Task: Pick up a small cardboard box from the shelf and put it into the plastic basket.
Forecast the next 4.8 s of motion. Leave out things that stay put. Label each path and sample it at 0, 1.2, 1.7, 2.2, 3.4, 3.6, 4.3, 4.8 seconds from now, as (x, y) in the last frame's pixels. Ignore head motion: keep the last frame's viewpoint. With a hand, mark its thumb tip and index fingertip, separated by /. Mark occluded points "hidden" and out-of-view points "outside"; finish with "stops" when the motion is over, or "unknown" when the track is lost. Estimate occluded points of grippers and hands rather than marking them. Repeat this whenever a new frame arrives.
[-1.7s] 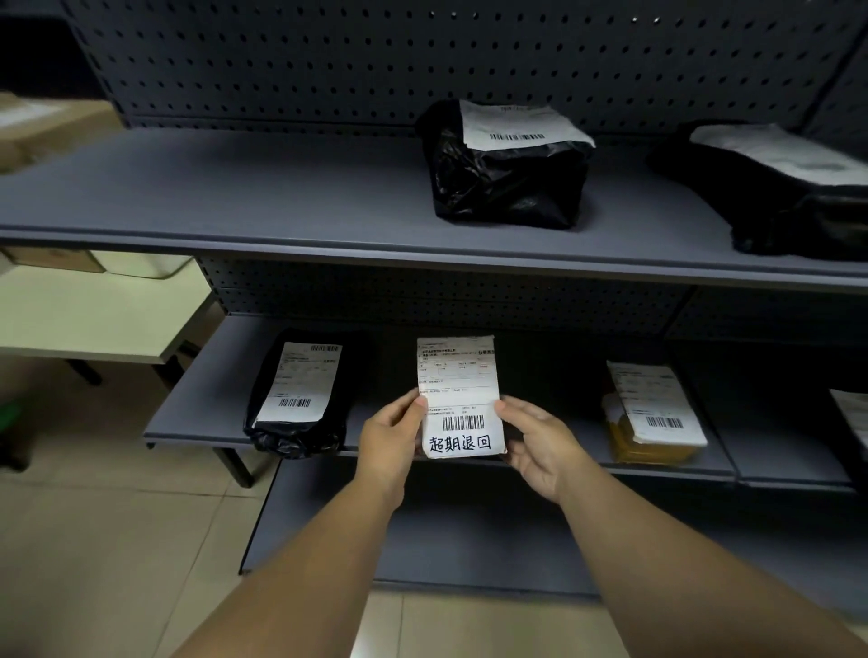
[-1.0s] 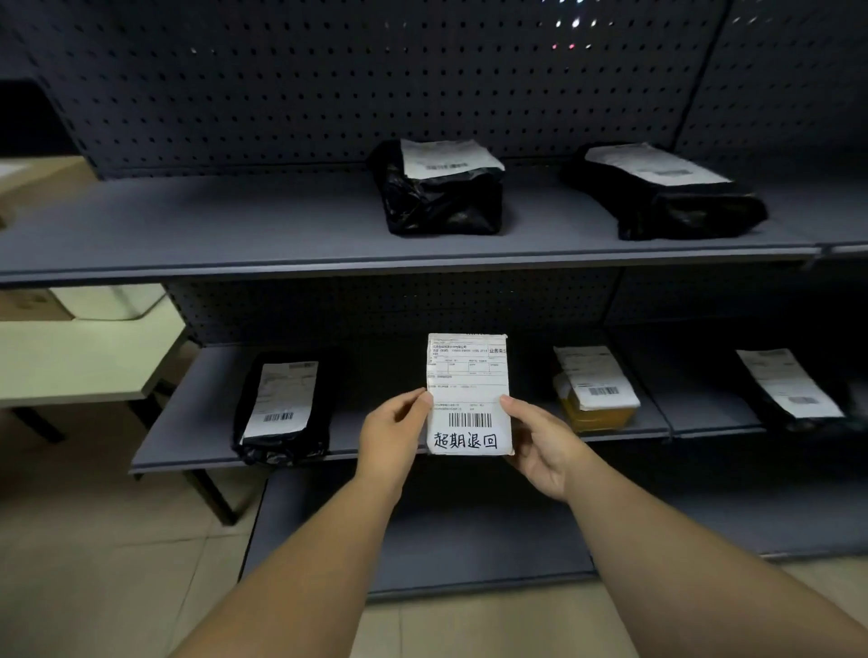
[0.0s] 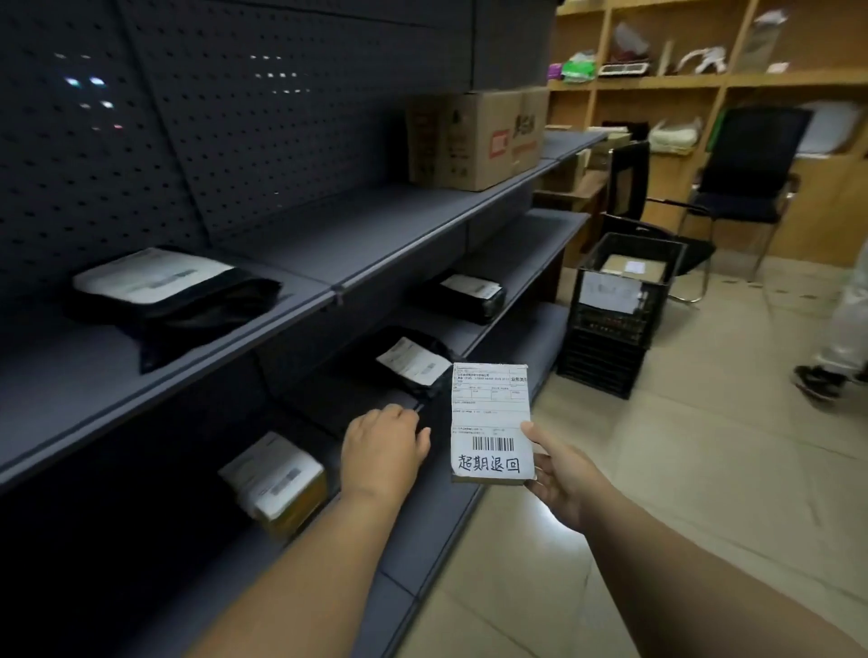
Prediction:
small cardboard box with handwritten white label: (491, 422) (665, 271) (648, 221) (655, 211) (637, 226) (630, 237) (626, 250) (626, 250)
left hand: (425, 422)/(411, 424) (627, 260)/(616, 263) (616, 215)/(607, 218) (628, 202)/(620, 207) (623, 224)/(626, 230) (617, 236)/(621, 240) (615, 250)/(617, 254) (613, 249)/(616, 250)
right hand: (519, 426)/(508, 434) (682, 275)/(677, 281) (660, 226)/(657, 229) (665, 213)/(663, 219) (644, 230)/(642, 233) (638, 241)/(635, 244) (634, 253)/(632, 257) (634, 253)/(632, 257)

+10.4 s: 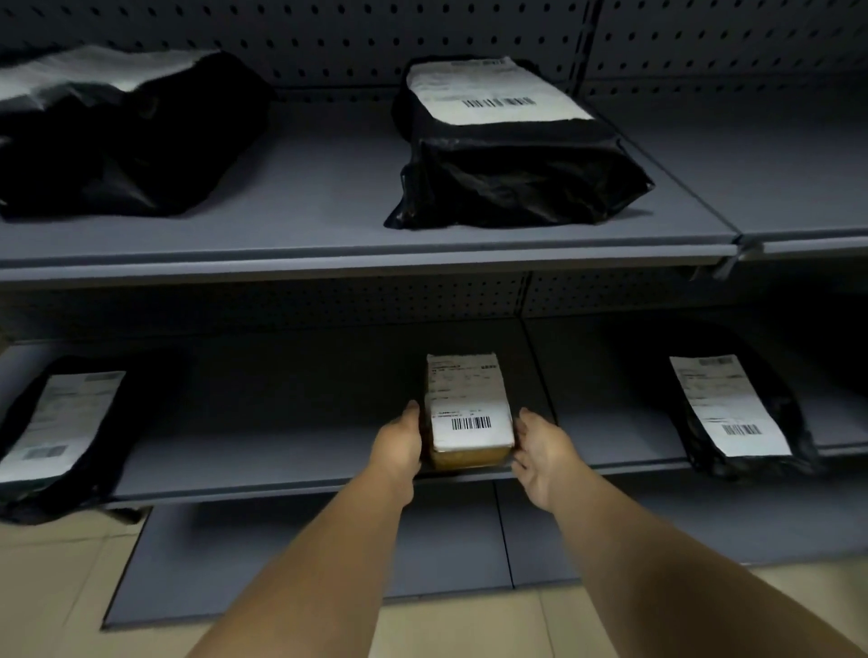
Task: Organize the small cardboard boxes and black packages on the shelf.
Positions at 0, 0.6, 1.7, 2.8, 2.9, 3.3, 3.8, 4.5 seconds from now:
left hand: (414, 400)/(422, 413) (435, 417)/(440, 427) (432, 421)/(436, 426) (433, 403)/(413, 391) (449, 409)/(433, 398) (519, 438)/(497, 420) (694, 453)/(655, 436) (802, 475)/(751, 465)
right hand: (515, 412)/(505, 418) (518, 426)/(511, 429) (509, 425)/(508, 432) (527, 407)/(539, 391) (533, 417)/(542, 390) (599, 443)/(607, 410) (791, 467)/(791, 432) outside

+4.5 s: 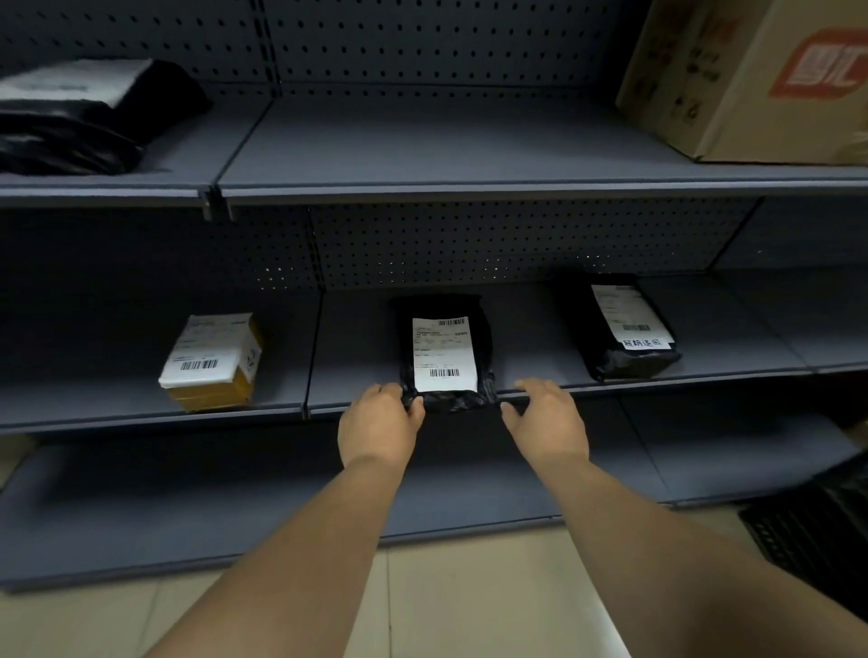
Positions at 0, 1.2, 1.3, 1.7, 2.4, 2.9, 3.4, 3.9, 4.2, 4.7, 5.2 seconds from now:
black package with printed shipping label: (445, 354) (445, 357) (444, 358) (448, 358) (471, 356) (475, 354) (456, 352) (445, 355) stops
left hand: (415, 391)/(396, 389) (413, 362)/(410, 363) (413, 363)/(410, 363) (416, 368)/(423, 375) (434, 369)/(436, 372) (438, 365)/(441, 366) (425, 356)/(425, 363) (415, 359)/(410, 365) (419, 355)/(412, 359) (439, 335)/(427, 329) (538, 337)/(519, 336)
right hand: (506, 398)/(516, 378) (470, 356)/(465, 367) (470, 357)/(466, 368) (475, 350)/(478, 361) (500, 367)/(504, 358) (503, 365)/(507, 352) (485, 359)/(486, 353) (468, 362)/(472, 358) (467, 351)/(474, 359) (503, 341)/(510, 324) (589, 338)/(591, 324)

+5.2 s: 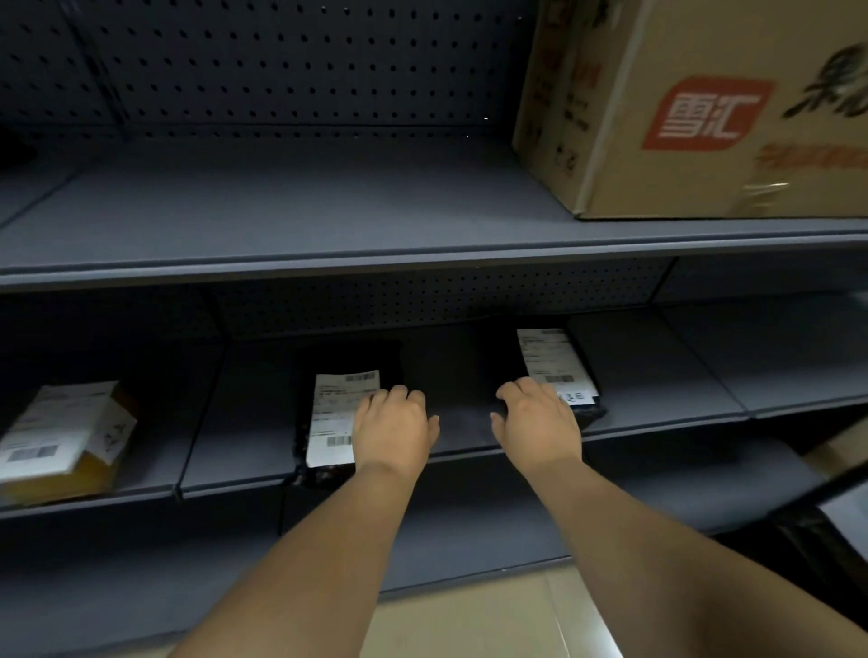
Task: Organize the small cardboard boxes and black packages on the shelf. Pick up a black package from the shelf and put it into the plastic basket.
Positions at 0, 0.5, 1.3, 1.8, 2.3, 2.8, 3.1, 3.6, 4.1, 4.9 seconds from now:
black package with handwritten tag: (556, 366) (556, 366) (556, 366) (554, 372) (551, 373) (567, 372) (588, 379) (632, 405) (689, 401) outside
left hand: (433, 406)/(416, 403) (546, 428)/(522, 425) (533, 397)/(525, 417) (515, 372)/(516, 393) (507, 365)/(503, 384) (527, 372)/(518, 376) (543, 385)/(528, 381) (581, 415)/(552, 404) (632, 404)/(613, 389) (794, 379)/(773, 366)
right hand: (492, 404)/(497, 385) (612, 426)/(610, 408) (611, 395)/(611, 391) (587, 367)/(575, 383) (580, 359)/(558, 373) (587, 365)/(571, 382) (607, 378)/(598, 386) (660, 411)/(642, 408) (715, 410)/(704, 411) outside

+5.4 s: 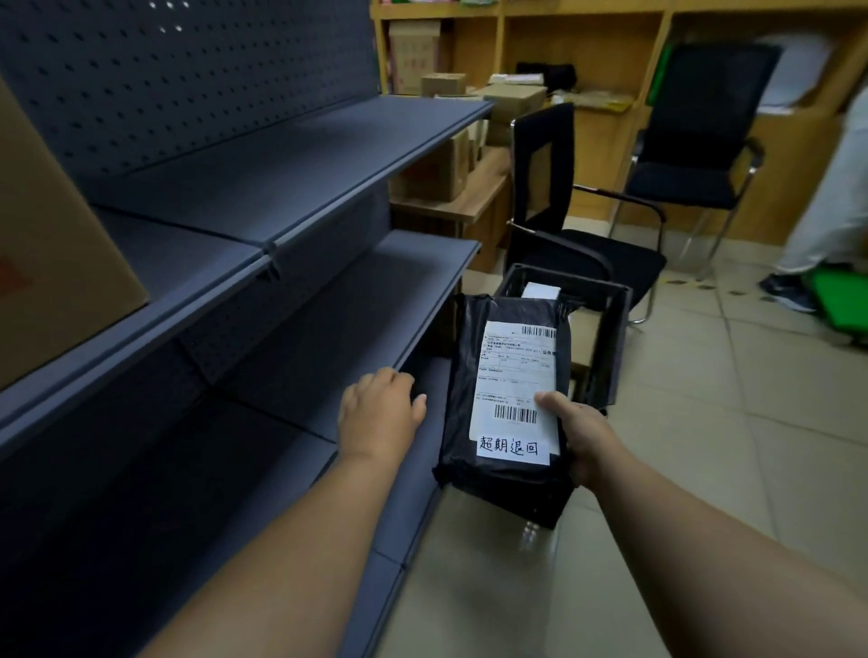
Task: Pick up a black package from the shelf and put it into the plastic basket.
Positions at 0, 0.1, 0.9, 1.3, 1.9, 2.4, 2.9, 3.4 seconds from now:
black package with handwritten tag: (511, 395) (528, 380) (608, 300) (602, 294) (583, 310) (578, 313) (577, 318) (577, 322)
left hand: (419, 387)/(405, 379) (441, 368)/(429, 361) (544, 286)/(536, 285) (546, 273)/(540, 273) (535, 294)/(530, 294) (541, 304)/(536, 310) (544, 328)/(551, 330) (546, 331)/(548, 331)
right hand: (530, 399)/(523, 409) (547, 383)/(541, 392) (622, 304)/(618, 310) (613, 297)/(609, 304) (593, 313)/(593, 320) (588, 314)/(589, 322) (586, 317)/(585, 330) (590, 328)/(589, 328)

